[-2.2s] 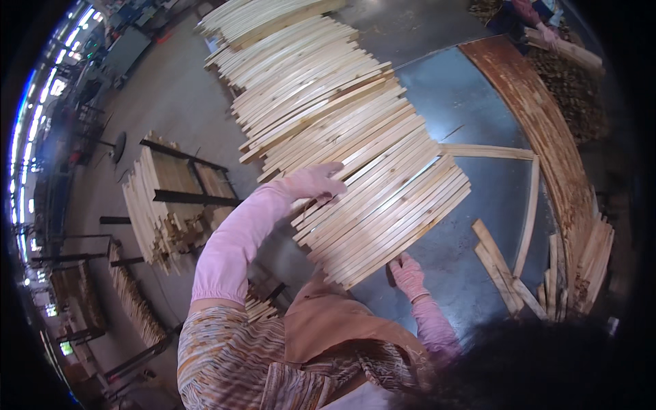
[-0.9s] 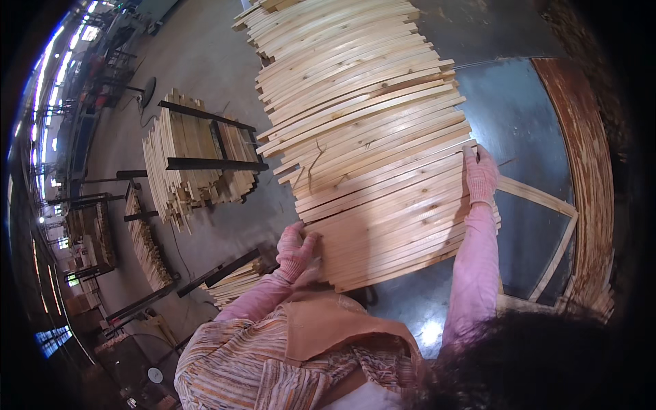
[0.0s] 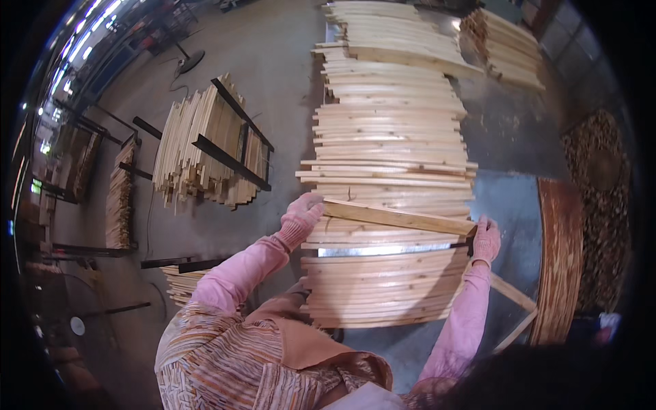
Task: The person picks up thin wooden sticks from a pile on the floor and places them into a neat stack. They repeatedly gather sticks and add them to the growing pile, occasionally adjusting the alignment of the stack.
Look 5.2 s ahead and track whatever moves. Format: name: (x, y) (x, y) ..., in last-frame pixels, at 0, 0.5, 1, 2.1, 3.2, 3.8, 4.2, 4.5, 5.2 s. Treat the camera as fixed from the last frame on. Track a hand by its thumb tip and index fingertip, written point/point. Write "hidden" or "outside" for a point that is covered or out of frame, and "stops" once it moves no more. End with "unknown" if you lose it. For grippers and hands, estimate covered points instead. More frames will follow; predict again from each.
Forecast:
thin wooden stick: (398, 218) (386, 186) hidden hidden hidden hidden hidden hidden hidden
thin wooden stick: (512, 293) (512, 293) (512, 293) (498, 322) hidden hidden hidden hidden hidden
thin wooden stick: (516, 332) (516, 332) (516, 332) (516, 332) (455, 296) (408, 317) (414, 321) (414, 321) hidden
thin wooden stick: hidden hidden (437, 379) (437, 379) (437, 379) (437, 379) (427, 389) (428, 372) (429, 307)
left hand: (322, 209)/(322, 200) (324, 194)/(315, 178) (378, 200)/(389, 161) (358, 245)/(368, 209) (420, 297)/(439, 284) (346, 250)/(366, 232) (324, 309)/(342, 300) (339, 312)/(360, 301) (388, 333)/(401, 325)
right hand: (485, 218)/(487, 224) (468, 189)/(477, 186) (405, 320)/(420, 324) (498, 308)/(503, 308) (426, 272)/(438, 257) (381, 307)/(400, 302) (423, 376)/(440, 378) (440, 328)/(457, 323) (417, 311)/(437, 298)

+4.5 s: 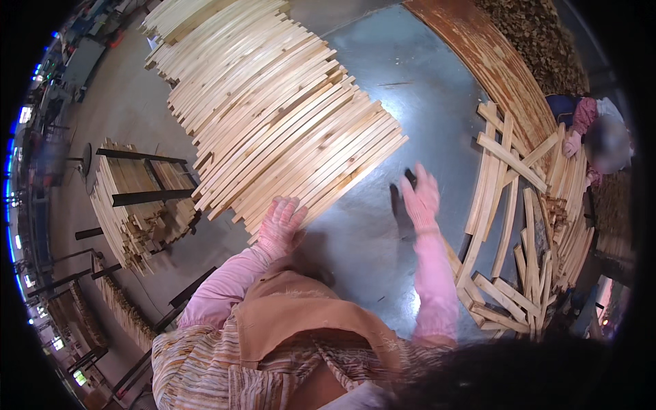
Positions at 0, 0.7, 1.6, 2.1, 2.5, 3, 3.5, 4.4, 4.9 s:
thin wooden stick: (436, 231) (364, 166) (340, 182) hidden hidden hidden hidden hidden hidden
pair of wooden sticks: (511, 161) (511, 161) (511, 161) (529, 168) (525, 142) (492, 97) (437, 152) (376, 181) (376, 181)
thin wooden stick: hidden hidden (546, 163) (546, 163) (546, 163) (512, 183) (468, 182) (373, 182) (373, 182)
thin wooden stick: hidden hidden (516, 242) (516, 242) (516, 242) (516, 242) (516, 242) (398, 213) (370, 172)
thin wooden stick: hidden hidden hidden hidden hidden hidden hidden (445, 220) (433, 209)
left hand: (300, 235)/(305, 210) (345, 216)/(349, 200) (285, 176)/(285, 146) (483, 162)/(491, 145) (474, 138)/(482, 120) (458, 118)/(449, 109) (398, 194)/(392, 172) (316, 236)/(311, 204) (320, 233)/(333, 210)
right hand: (403, 180)/(419, 165) (357, 177)/(372, 155) (386, 196)/(402, 183) (461, 208)/(483, 211) (487, 214)/(506, 215) (465, 243)/(483, 237) (412, 238)/(420, 225) (408, 189)/(411, 186) (425, 256)/(441, 244)

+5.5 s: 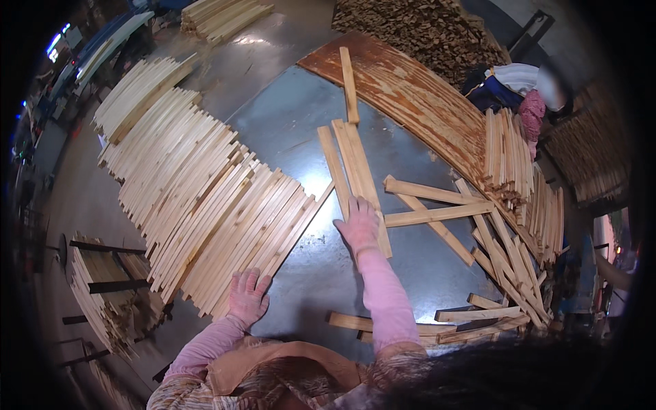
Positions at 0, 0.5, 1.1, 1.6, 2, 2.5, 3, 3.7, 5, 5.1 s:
thin wooden stick: (337, 179) (306, 244) (306, 244) hidden hidden hidden hidden hidden hidden hidden
pair of wooden sticks: (363, 184) (363, 184) (359, 222) (302, 262) (303, 253) (303, 253) (303, 253) hidden hidden hidden
thin wooden stick: (390, 327) (390, 327) (390, 327) (390, 327) (392, 346) (418, 357) (370, 328) (350, 276) (350, 276) hidden
thin wooden stick: (484, 331) (484, 331) (484, 331) (484, 331) (484, 331) (484, 331) (483, 336) (409, 109) (378, 90) (378, 90)
pair of wooden sticks: hidden hidden hidden (444, 188) (444, 188) (444, 188) (444, 188) (453, 187) (331, 247) (333, 255)
thin wooden stick: hidden hidden hidden (423, 248) (423, 248) (423, 248) (423, 248) (423, 248) (423, 248) (417, 219)
left hand: (265, 298)/(268, 278) (277, 304)/(268, 274) (269, 300)/(272, 280) (267, 295)/(270, 276) (280, 312)/(286, 292) (342, 364)/(359, 352) (265, 337)/(263, 322) (264, 315)/(258, 291) (317, 314)/(305, 298) (310, 316)/(298, 300)
right hand: (344, 208)/(360, 189) (343, 250)/(358, 231) (361, 266)/(382, 252) (283, 306)/(298, 292) (371, 341)/(396, 344) (391, 351)/(402, 354) (452, 329)/(448, 329) (397, 163)/(411, 154) (334, 273)/(339, 260) (402, 254)/(413, 239)

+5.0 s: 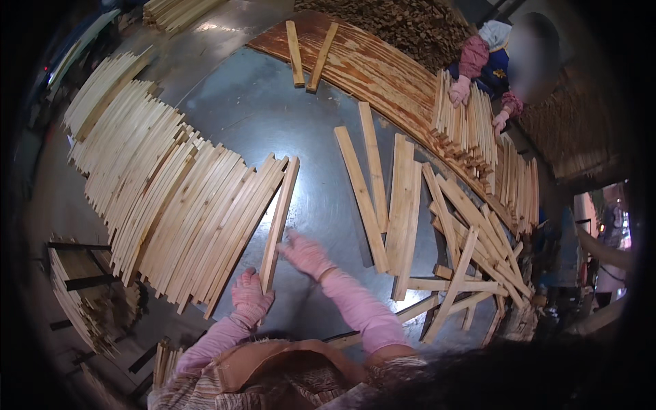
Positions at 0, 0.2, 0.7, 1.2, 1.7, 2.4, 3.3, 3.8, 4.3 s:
pair of wooden sticks: (279, 220) (282, 228) (250, 244) hidden hidden hidden hidden hidden hidden
thin wooden stick: (360, 200) (363, 185) (258, 243) (263, 245) hidden hidden hidden hidden hidden
thin wooden stick: (373, 164) (373, 164) (373, 164) (316, 225) (266, 248) (263, 231) hidden hidden hidden
thin wooden stick: (396, 200) (396, 200) (396, 200) (396, 200) (400, 198) (273, 245) stops
pair of wooden sticks: hidden hidden hidden (439, 235) (439, 235) (423, 249) (312, 257) (316, 248) (293, 270)
pair of wooden sticks: hidden hidden hidden (411, 219) (411, 219) (411, 219) (396, 210) (365, 238) (366, 262)
left hand: (270, 291)/(256, 274) (263, 293)/(251, 277) (264, 310)/(258, 287) (286, 298)/(277, 270) (244, 289)/(244, 267) (246, 288)/(240, 263) (305, 307)/(288, 278) (308, 306)/(295, 278) (307, 317)/(300, 297)
right hand: (283, 246)/(289, 233) (354, 225)/(365, 208) (310, 225)/(319, 213) (312, 263)/(318, 250) (379, 246)/(389, 234) (427, 244)/(422, 248) (335, 253)/(356, 239) (359, 269)/(368, 257) (312, 297)/(333, 281)

